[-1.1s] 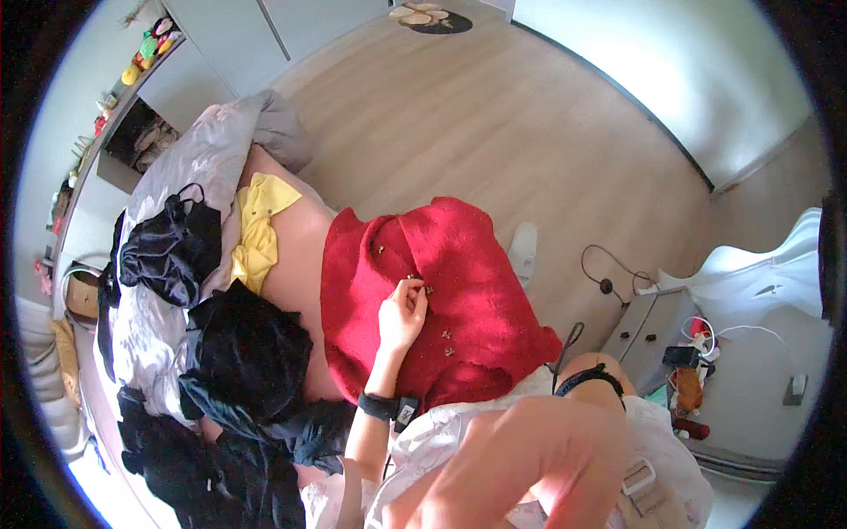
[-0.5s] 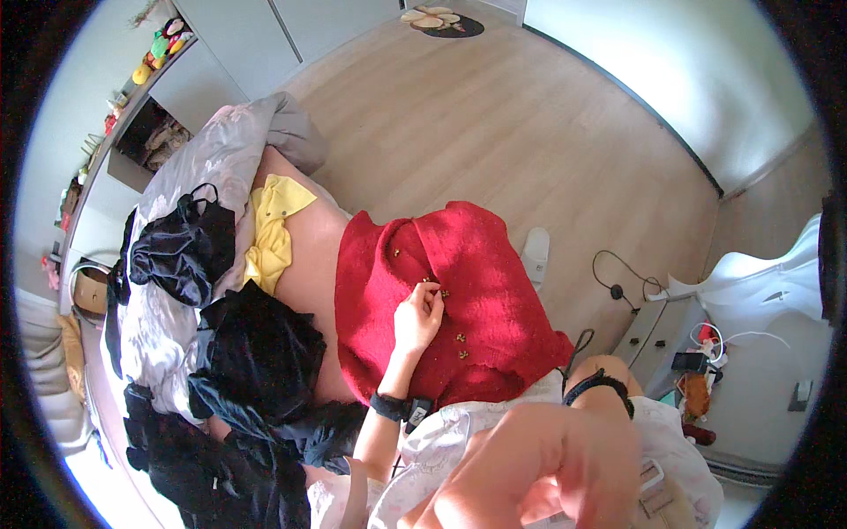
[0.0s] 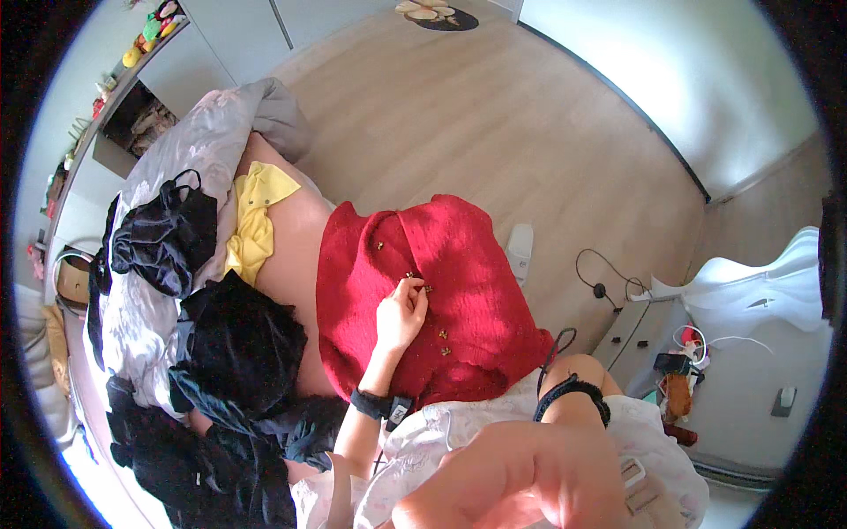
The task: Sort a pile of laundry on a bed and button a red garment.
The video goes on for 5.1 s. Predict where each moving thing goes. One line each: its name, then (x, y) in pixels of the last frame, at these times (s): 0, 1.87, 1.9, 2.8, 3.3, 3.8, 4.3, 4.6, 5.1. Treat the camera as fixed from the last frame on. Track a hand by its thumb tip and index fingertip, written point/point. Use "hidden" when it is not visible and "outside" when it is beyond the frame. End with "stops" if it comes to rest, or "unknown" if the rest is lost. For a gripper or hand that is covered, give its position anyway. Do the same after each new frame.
right hand: outside (649, 332)/(663, 329) (630, 313)/(642, 304) (427, 265)/(435, 258) (444, 260)/(442, 260) (453, 260)/(443, 250) (446, 261)/(428, 252) (467, 240)/(459, 233) (472, 240)/(466, 233)

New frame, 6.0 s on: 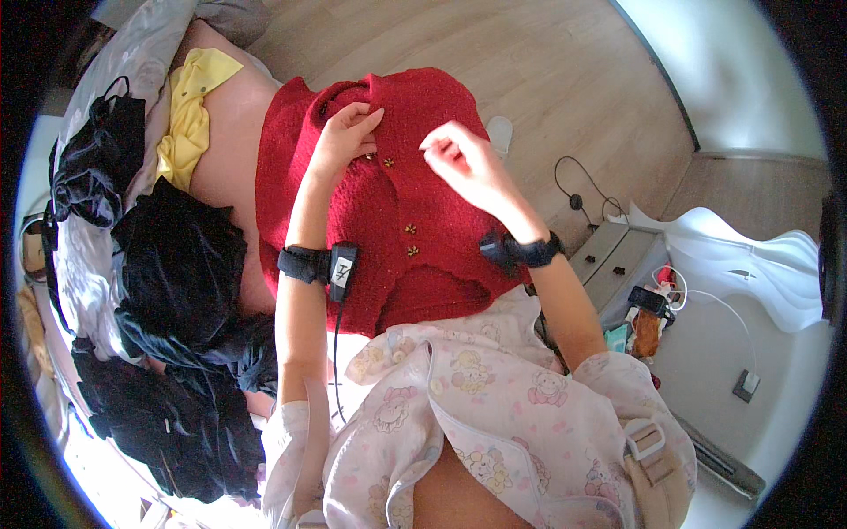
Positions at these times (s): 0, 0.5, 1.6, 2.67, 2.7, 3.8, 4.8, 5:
left hand: (379, 110)/(377, 110) (341, 133)/(344, 131) (374, 171)/(379, 172) (386, 165)/(389, 168) (383, 165)/(386, 168) (382, 153)/(378, 152) (383, 186)/(371, 173) (385, 185)/(374, 178)
right hand: (429, 156)/(428, 150) (434, 223)/(437, 213) (399, 175)/(400, 169) (406, 170)/(406, 171) (405, 170)/(405, 171) (403, 156)/(399, 155) (426, 171)/(422, 168) (424, 175)/(416, 164)

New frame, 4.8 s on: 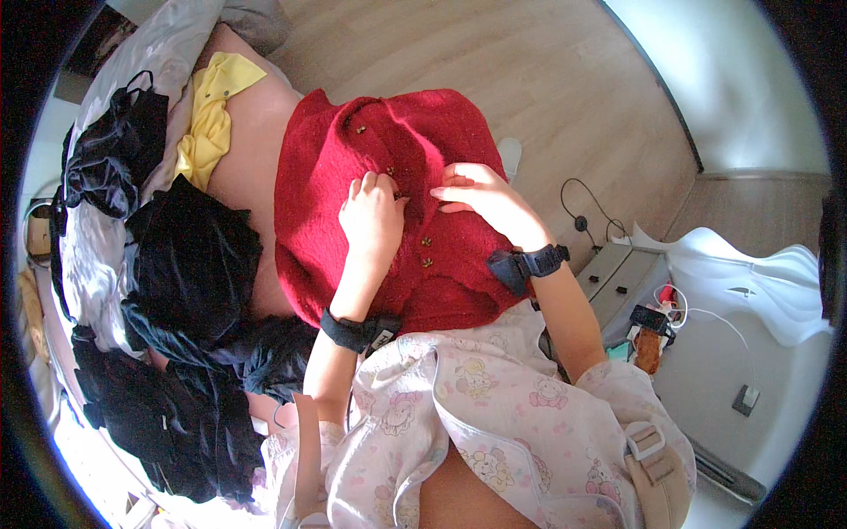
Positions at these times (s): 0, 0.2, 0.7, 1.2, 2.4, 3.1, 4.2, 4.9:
left hand: (398, 200)/(388, 187) (401, 198)/(391, 192) (396, 192)/(392, 182) (397, 194)/(381, 182) (410, 185)/(393, 187) (402, 203)/(386, 206) (397, 170)/(372, 153) (394, 175)/(386, 167)
right hand: (442, 187)/(437, 184) (439, 191)/(431, 180) (415, 184)/(416, 181) (413, 192)/(411, 181) (419, 188)/(420, 181) (420, 186)/(420, 187) (390, 159)/(423, 177) (408, 166)/(419, 171)

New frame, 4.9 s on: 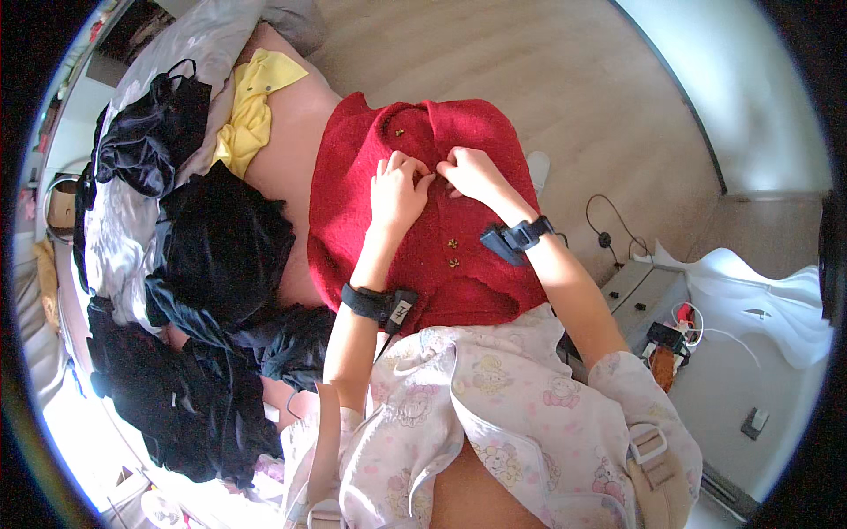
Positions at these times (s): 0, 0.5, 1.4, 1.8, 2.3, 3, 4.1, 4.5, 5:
right hand: (441, 171)/(450, 175) (435, 158)/(440, 165) (434, 168)/(444, 159) (447, 164)/(450, 158) (443, 166)/(452, 159) (435, 173)/(444, 168) stops

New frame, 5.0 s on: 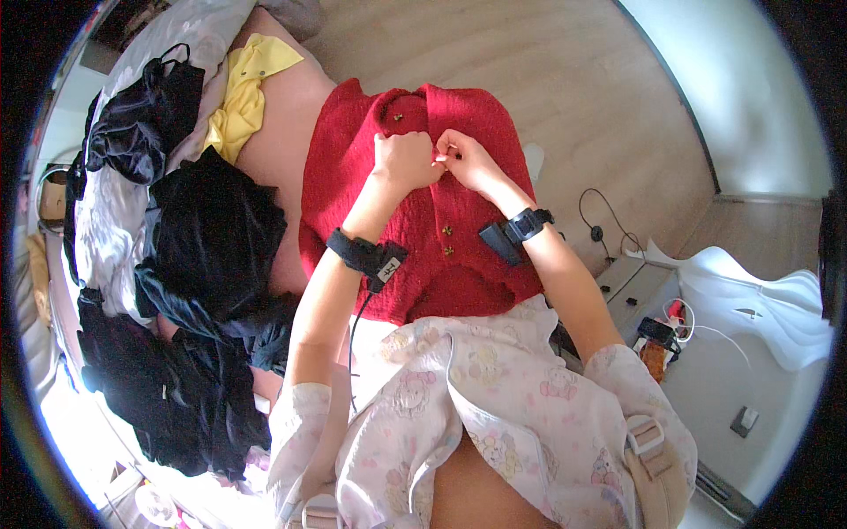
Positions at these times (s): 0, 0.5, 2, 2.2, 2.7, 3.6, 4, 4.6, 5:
left hand: (437, 165)/(418, 150) (429, 168)/(422, 157) (437, 167)/(419, 153) (441, 165)/(427, 162) (431, 165)/(421, 169) (421, 158)/(419, 157) (423, 156)/(417, 157) (427, 157)/(423, 153) (419, 155)/(415, 156)

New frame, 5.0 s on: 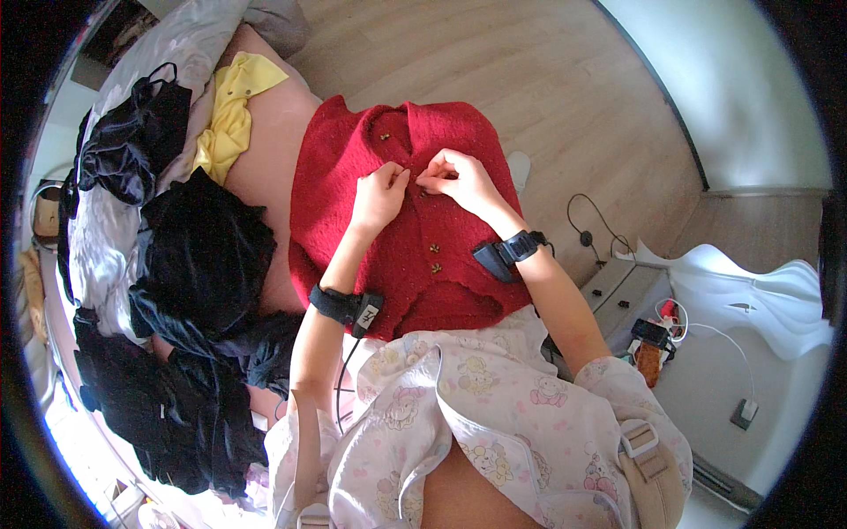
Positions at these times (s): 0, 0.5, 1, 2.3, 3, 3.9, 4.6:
right hand: (424, 181)/(428, 174) (426, 175)/(428, 164) (433, 171)/(423, 162) (442, 161)/(436, 161) (440, 162)/(435, 159) (421, 175)/(430, 161) (424, 176)/(436, 168)

